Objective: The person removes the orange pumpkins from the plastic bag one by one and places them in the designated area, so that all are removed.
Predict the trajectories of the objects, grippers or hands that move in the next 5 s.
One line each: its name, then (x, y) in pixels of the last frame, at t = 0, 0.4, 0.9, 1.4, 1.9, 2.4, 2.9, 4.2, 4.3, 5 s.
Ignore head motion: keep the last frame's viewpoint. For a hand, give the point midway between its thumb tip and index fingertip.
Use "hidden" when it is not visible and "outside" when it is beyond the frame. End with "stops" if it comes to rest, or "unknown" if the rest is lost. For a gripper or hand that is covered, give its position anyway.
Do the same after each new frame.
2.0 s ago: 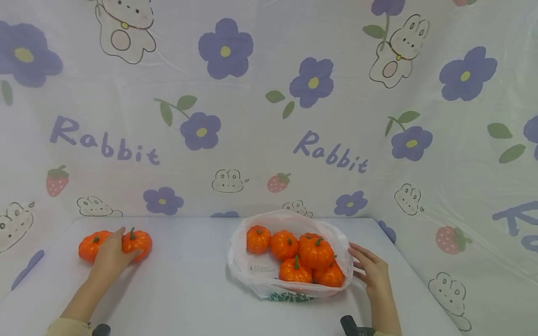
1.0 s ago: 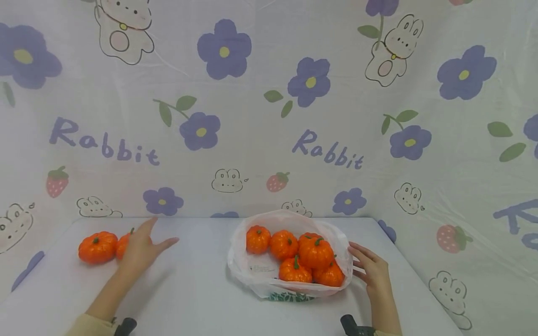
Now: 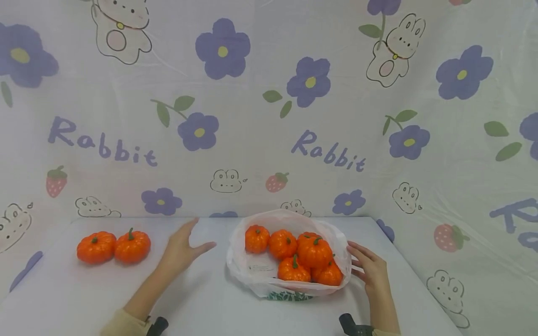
left hand: (219, 225) (234, 225) (250, 227) (265, 229) (278, 234) (293, 237) (304, 239) (314, 241) stops

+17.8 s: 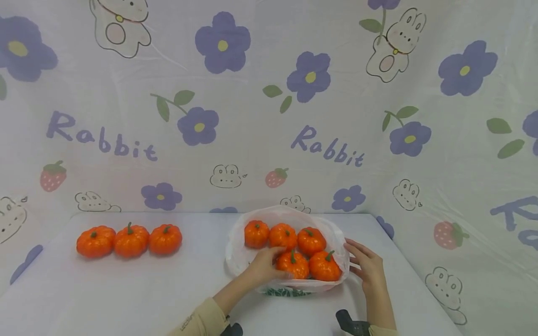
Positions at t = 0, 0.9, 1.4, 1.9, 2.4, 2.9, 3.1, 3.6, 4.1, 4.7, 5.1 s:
small orange pumpkin: (293, 265) (293, 265) (292, 261) (282, 252) (269, 243) (253, 236) (246, 233) (229, 228) (216, 228) (204, 231) (201, 233)
left hand: (295, 253) (293, 255) (293, 250) (285, 241) (274, 233) (259, 228) (252, 226) (237, 222) (224, 221) (213, 223) (211, 225)

